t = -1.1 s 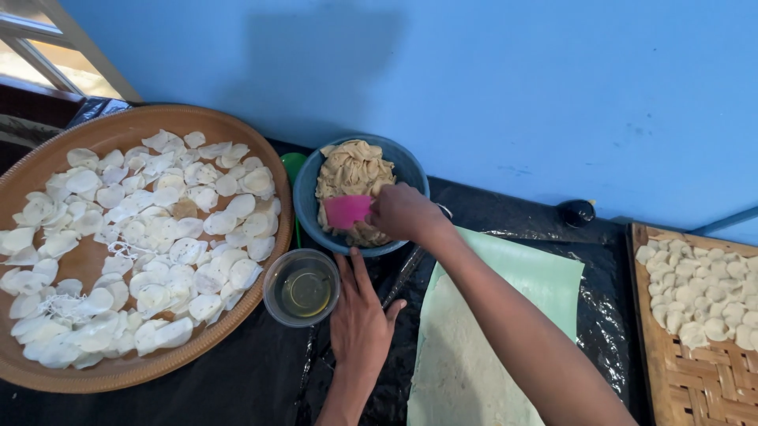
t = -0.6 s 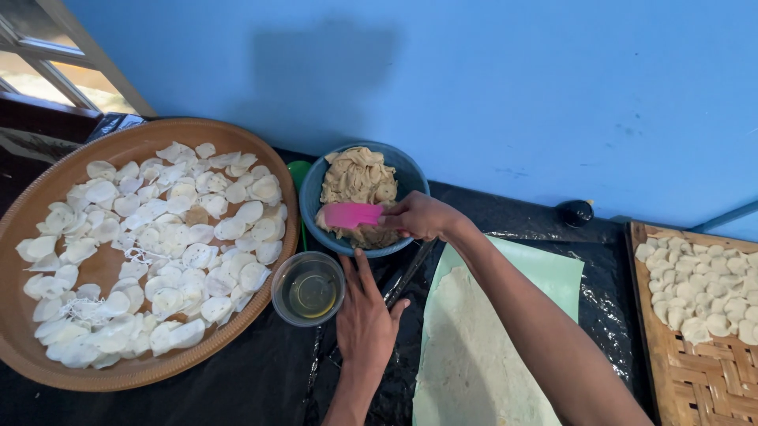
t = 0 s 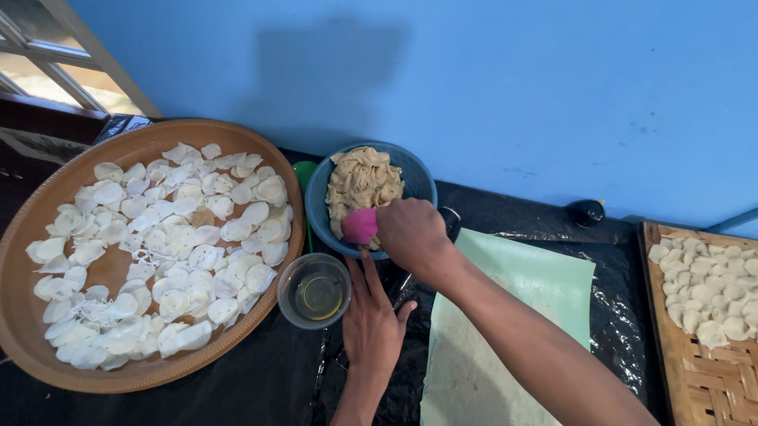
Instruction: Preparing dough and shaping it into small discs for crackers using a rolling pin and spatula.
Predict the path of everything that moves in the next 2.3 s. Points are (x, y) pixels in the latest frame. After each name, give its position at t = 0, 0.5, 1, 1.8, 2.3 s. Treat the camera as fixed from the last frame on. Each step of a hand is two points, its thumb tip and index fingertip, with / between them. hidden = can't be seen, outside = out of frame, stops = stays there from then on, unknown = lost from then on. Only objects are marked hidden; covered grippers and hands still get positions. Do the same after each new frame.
pink spatula: (362, 225) (366, 218) (366, 211) (362, 219) (466, 245)
small lump of dough: hidden hidden hidden (334, 224) (428, 237)
right hand: (390, 231)/(396, 233) (393, 224)/(390, 218) (391, 221)/(396, 216) (390, 225)/(382, 220) (508, 269)/(498, 261)

